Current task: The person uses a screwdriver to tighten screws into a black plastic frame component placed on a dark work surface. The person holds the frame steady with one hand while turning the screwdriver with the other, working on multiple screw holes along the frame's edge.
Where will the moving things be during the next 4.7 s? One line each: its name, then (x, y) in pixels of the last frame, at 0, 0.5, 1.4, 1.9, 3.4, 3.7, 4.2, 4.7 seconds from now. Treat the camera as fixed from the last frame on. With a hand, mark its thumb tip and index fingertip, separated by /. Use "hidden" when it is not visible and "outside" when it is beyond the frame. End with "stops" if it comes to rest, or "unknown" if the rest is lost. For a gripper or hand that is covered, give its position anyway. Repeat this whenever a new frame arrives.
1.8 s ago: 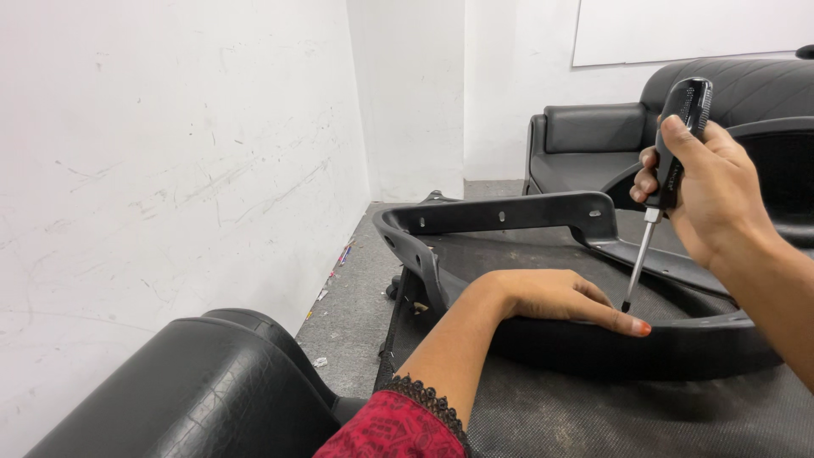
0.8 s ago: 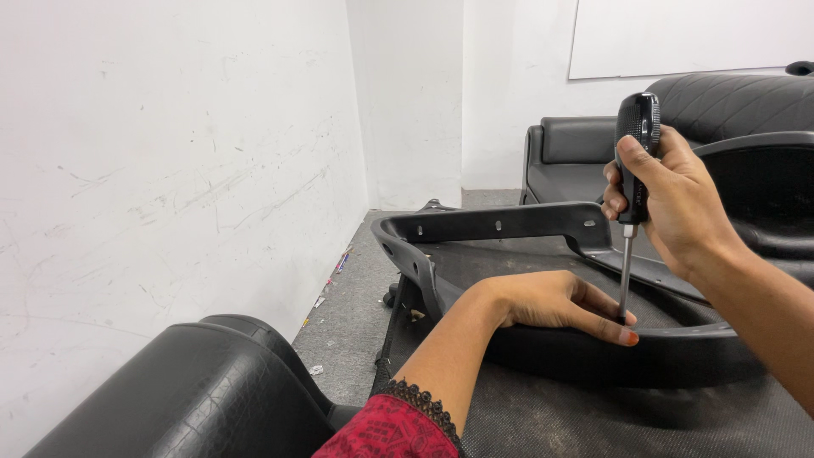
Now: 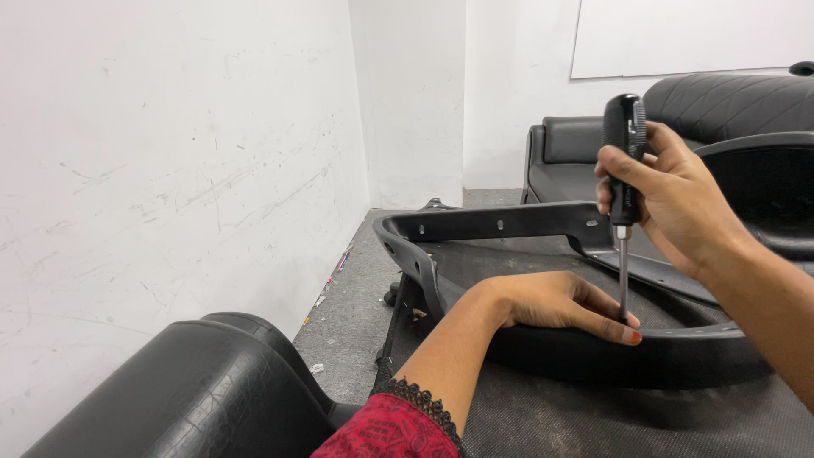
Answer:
black-handled screwdriver: (623, 198) (605, 209) (641, 205) (638, 207) (601, 209) (593, 194) (597, 195) (598, 199)
black plastic chair frame: (581, 345) (580, 345) (580, 345) (581, 345) (573, 344) (537, 327) stops
left hand: (639, 346)/(630, 329) (615, 330)/(606, 329) (603, 325)/(588, 326) (605, 326)/(590, 330) (598, 324)/(576, 325) (558, 308)/(537, 306) (558, 307)/(539, 308) (559, 311)/(543, 310)
right hand: (607, 153)/(606, 147) (581, 209)/(608, 134) (611, 206)/(668, 99) (612, 200)/(661, 102) (572, 191)/(609, 104) (571, 174)/(623, 85) (576, 167)/(621, 85) (583, 169)/(621, 90)

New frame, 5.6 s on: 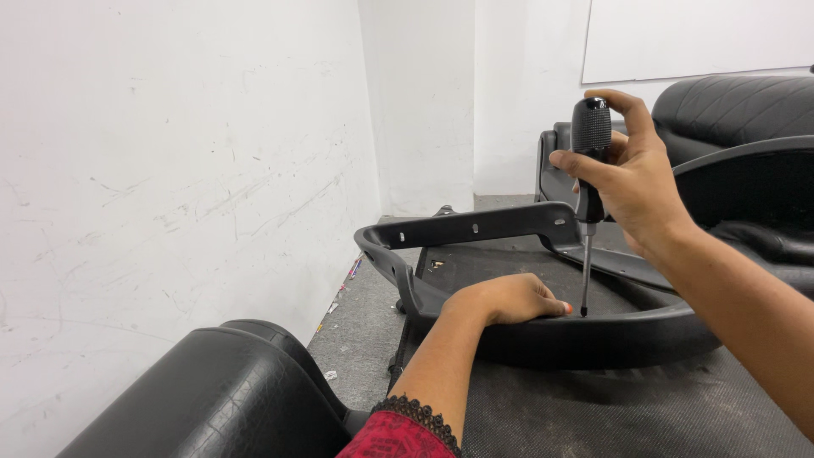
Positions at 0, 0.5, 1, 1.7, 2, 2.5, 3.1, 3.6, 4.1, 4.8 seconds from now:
black-handled screwdriver: (589, 201) (582, 192) (585, 194) (606, 199) (595, 198) (584, 200) (580, 200) (574, 202) stops
left hand: (570, 312)/(556, 314) (570, 311)/(555, 312) (570, 315)/(553, 318) (569, 311)/(558, 311) (578, 308)/(585, 314) (574, 301)/(577, 302) (578, 301)/(569, 275) stops
right hand: (555, 162)/(589, 98) (550, 158)/(595, 92) (560, 173)/(598, 102) (582, 166)/(617, 94) (568, 150)/(596, 96) (555, 145)/(575, 103) (555, 141)/(574, 93) (568, 131)/(555, 104) (537, 150)/(554, 116) (542, 144)/(555, 109)

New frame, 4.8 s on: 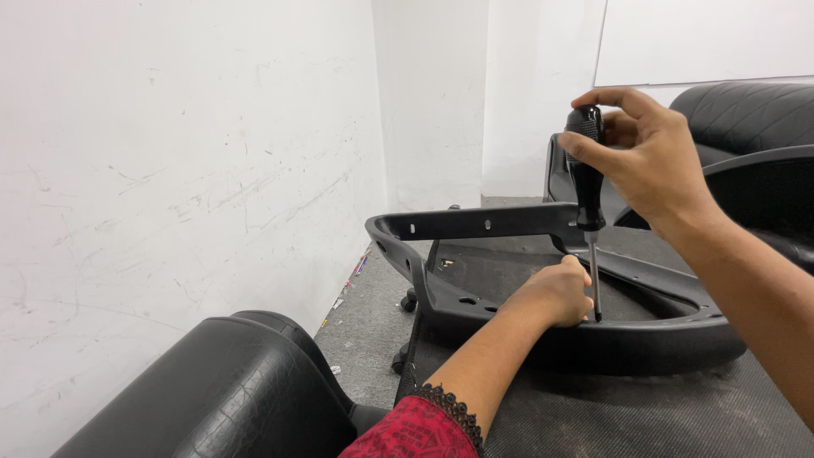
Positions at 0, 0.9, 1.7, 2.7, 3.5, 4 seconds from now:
black-handled screwdriver: (589, 207) (590, 207) (601, 205) (594, 205) (595, 203) (606, 203)
right hand: (561, 145)/(575, 110) (569, 137)/(575, 113) (576, 127)/(597, 107) (588, 111)/(587, 108) (577, 117)/(592, 108) (604, 107)/(613, 105)

